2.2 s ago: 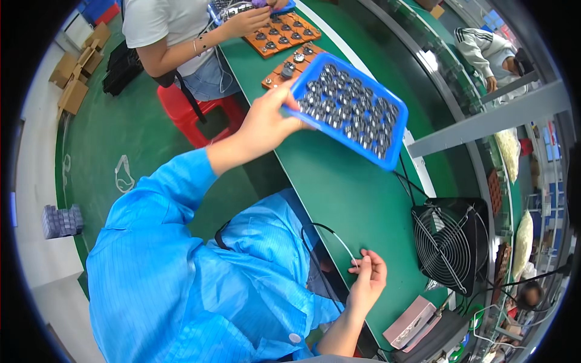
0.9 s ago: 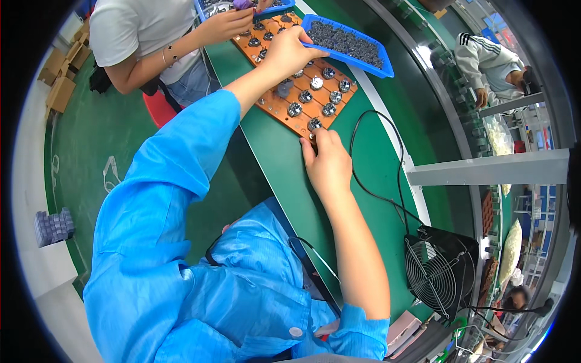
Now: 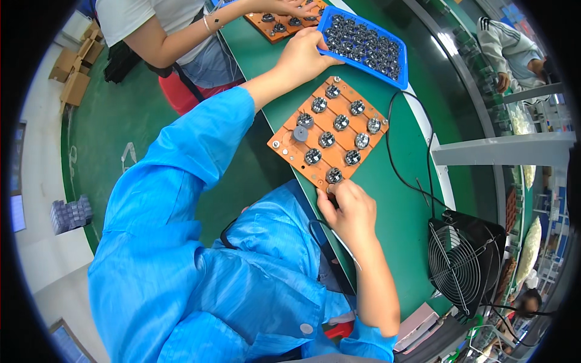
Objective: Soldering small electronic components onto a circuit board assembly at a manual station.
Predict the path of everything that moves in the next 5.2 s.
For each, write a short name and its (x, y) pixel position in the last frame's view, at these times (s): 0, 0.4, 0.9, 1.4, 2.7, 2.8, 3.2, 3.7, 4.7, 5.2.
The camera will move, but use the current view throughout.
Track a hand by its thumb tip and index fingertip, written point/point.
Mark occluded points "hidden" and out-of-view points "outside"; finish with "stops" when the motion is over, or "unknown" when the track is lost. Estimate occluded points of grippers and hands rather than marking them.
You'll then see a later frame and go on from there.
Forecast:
small round circuit component: (332, 92) (338, 92) (345, 92) (345, 97) hidden hidden hidden hidden hidden hidden
left hand: (338, 61)/(318, 51) (351, 83)/(333, 79) (343, 88)/(329, 87) (346, 90)/(331, 88) (359, 102)/(334, 88) (356, 101)/(332, 89) (359, 99)/(335, 88) (359, 103)/(332, 88) (346, 65)/(327, 49) (326, 103)/(311, 90)
right hand: (321, 194)/(333, 195) (327, 191)/(338, 191) (328, 191)/(342, 193) (327, 193)/(344, 200) (325, 156)/(363, 127) (324, 155)/(361, 127) (326, 153)/(365, 128) (324, 153)/(362, 127) (316, 160)/(356, 128) (314, 164)/(361, 126)

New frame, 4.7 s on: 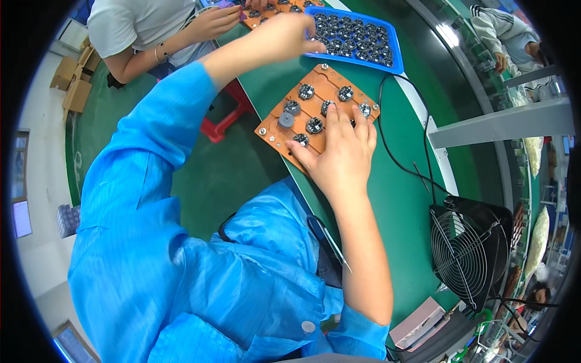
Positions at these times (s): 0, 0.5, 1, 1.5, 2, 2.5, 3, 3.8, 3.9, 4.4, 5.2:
orange fixture board with round components: (318, 120) (318, 120) (318, 120) (318, 120) (321, 122) (344, 97) (448, 50) (441, 39) (440, 34) stops
large blue tray of round components with white liner: hidden hidden hidden hidden hidden hidden hidden hidden hidden outside (469, 354)
left hand: (324, 49)/(304, 36) (304, 87)/(289, 76) (276, 122)/(279, 111) (272, 123)/(266, 116) (270, 134)/(271, 126) (295, 86)/(305, 89) (448, 56)/(444, 54) (460, 73)/(452, 66) (462, 87)/(457, 81) (437, 161)/(440, 153) (442, 170)/(446, 162)
right hand: (296, 143)/(334, 108) (292, 146)/(337, 104) (352, 201)/(375, 177) (354, 202)/(372, 183) (356, 202)/(374, 185) (366, 200)/(384, 184) (378, 203)/(397, 188) (403, 216)/(418, 201) (409, 220)/(423, 206) (444, 356)/(458, 349) (451, 362)/(447, 362)

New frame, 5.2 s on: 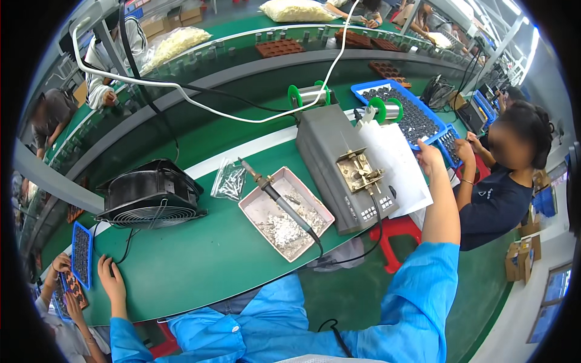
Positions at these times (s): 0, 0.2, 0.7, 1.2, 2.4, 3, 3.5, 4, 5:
large blue tray of round components with white liner: (399, 113) (395, 112) (430, 107) (444, 214) (197, 322) (205, 319) stops
left hand: (111, 266)/(109, 260) (109, 268)/(106, 263) (106, 273)/(103, 268) (101, 308)/(97, 299) outside outside/(180, 362) outside/(211, 361) (207, 358)/(203, 354) outside/(189, 361)
right hand: (415, 140)/(414, 146) (422, 135)/(418, 138) (452, 144)/(446, 143) (486, 311)/(480, 300) (236, 359)/(236, 356) (229, 360)/(223, 355) (229, 359)/(221, 356) (222, 352)/(216, 348) (206, 362)/(204, 360)

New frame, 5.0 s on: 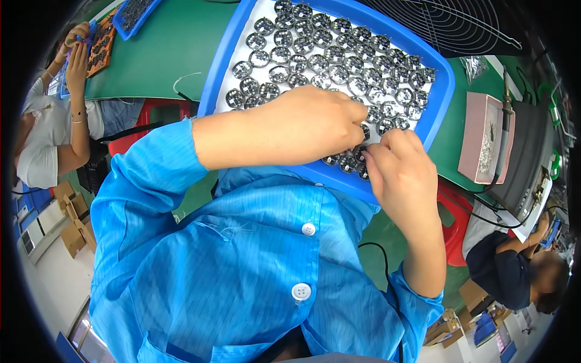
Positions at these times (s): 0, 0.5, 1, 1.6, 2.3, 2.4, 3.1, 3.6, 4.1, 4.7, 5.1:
left hand: (341, 146)/(346, 138) (295, 154)/(299, 143) (444, 184)/(447, 180) unknown
right hand: (370, 158)/(378, 156) (326, 159)/(330, 153) (450, 189)/(446, 185) (436, 169)/(434, 164) (311, 131)/(312, 121) (277, 125)/(278, 116) (236, 134)/(241, 131) (229, 117)/(227, 107) (239, 97)/(239, 93) (242, 113)/(246, 106) (236, 105)/(237, 99)

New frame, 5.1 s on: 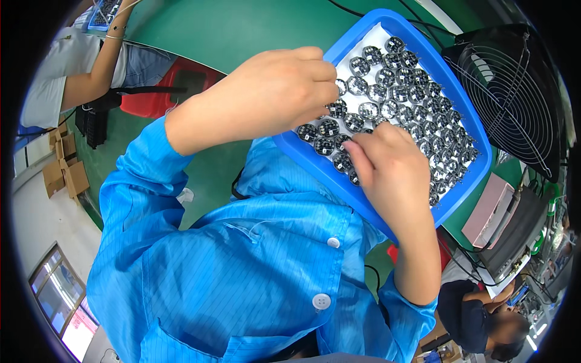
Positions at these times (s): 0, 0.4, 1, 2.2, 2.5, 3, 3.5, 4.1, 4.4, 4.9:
left hand: (312, 109)/(320, 101) (333, 123)/(337, 115) (407, 191)/(420, 184) (434, 216)/(437, 210) (383, 108)/(392, 97) (338, 113)/(337, 108) (355, 119)/(366, 112) (357, 128)/(373, 123) (399, 141)/(406, 132) (455, 201)/(456, 197)
right hand: (361, 144)/(364, 139) (439, 160)/(441, 156) (447, 222)/(454, 215) (445, 225)/(449, 221) (443, 227)/(448, 224) (442, 222)/(445, 220) (466, 197)/(469, 194) (471, 185)/(474, 181) (447, 217)/(453, 211) (461, 211)/(467, 210)

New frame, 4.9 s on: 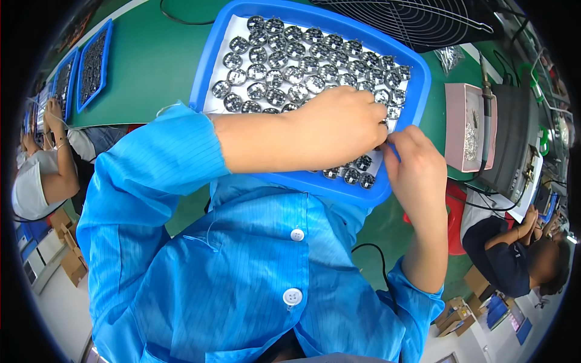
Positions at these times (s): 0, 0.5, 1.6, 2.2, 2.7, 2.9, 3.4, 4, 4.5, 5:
left hand: (362, 141)/(362, 136) (350, 146)/(352, 137) (267, 105)/(263, 98) (251, 114)/(261, 107) (174, 128)/(176, 119) (175, 133)/(173, 128) (186, 127)/(186, 118) (214, 123)/(220, 105) (259, 126)/(260, 114) (276, 130)/(279, 123)
right hand: (387, 149)/(394, 144) (380, 172)/(386, 167) (328, 143)/(331, 126) (284, 128)/(287, 118) (251, 120)/(249, 106) (241, 125)/(238, 112) (242, 124)/(240, 114) (275, 128)/(275, 116) (365, 126)/(362, 116) (356, 145)/(359, 139)

